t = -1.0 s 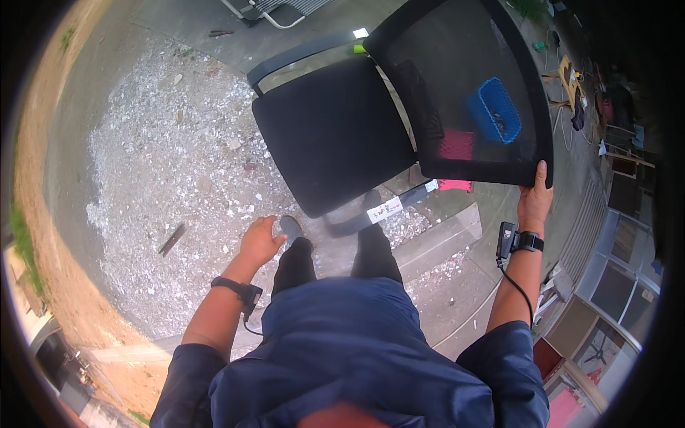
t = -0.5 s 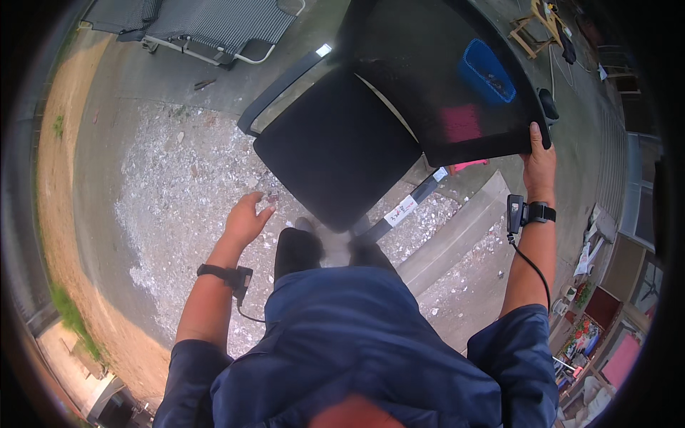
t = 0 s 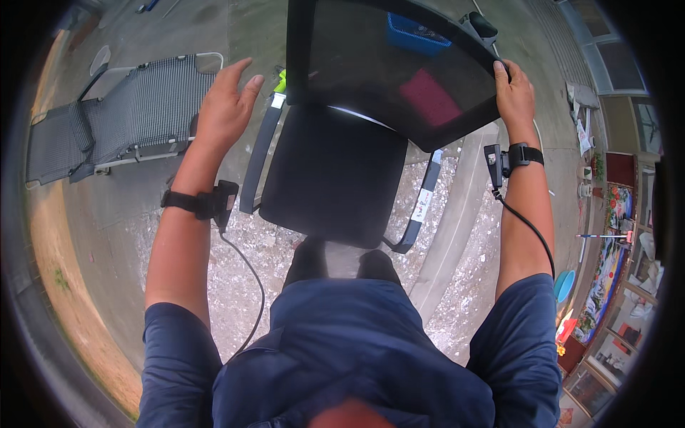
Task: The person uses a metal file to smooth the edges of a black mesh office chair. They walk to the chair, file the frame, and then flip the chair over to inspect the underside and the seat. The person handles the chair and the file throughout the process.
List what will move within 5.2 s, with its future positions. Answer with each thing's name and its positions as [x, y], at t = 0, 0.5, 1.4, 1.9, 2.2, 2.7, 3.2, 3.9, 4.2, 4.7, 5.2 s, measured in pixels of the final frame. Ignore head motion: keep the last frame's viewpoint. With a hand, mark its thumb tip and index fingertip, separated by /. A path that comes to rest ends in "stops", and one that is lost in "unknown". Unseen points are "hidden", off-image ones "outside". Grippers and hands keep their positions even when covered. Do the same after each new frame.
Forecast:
black mesh office chair: [353, 128] [356, 116] [335, 104] [330, 106] [326, 107] [324, 107] [322, 104] [342, 109] [350, 110] stops
left hand: [260, 82]/[247, 63] outside [271, 156]/[256, 154] [272, 155]/[257, 153] [273, 155]/[258, 153] [273, 155]/[258, 152] [272, 156]/[258, 152] stops
right hand: [496, 63]/[504, 59] [496, 62]/[503, 61] [435, 11]/[454, 8] [435, 6]/[455, 8] [438, 11]/[458, 13] [443, 18]/[461, 19] [444, 21]/[460, 23] [439, 26]/[456, 20] [506, 56]/[509, 58] [515, 61]/[515, 70] [513, 55]/[513, 63]

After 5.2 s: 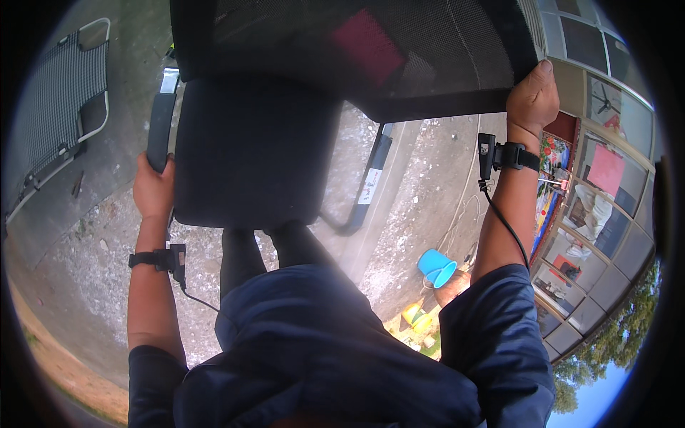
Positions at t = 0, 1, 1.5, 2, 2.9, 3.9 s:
black mesh office chair: [291, 96] [260, 103] [273, 111] [296, 142] [273, 127] [263, 128]
left hand: [170, 155]/[151, 154] [172, 154]/[154, 153] [169, 152]/[149, 154] [157, 148]/[139, 153] [158, 150]/[142, 154] [169, 196]/[149, 196]
right hand: [544, 62]/[529, 60] [547, 62]/[541, 57] [546, 58]/[543, 51] [545, 122]/[562, 117] [353, 185]/[363, 184] [362, 181]/[370, 181]

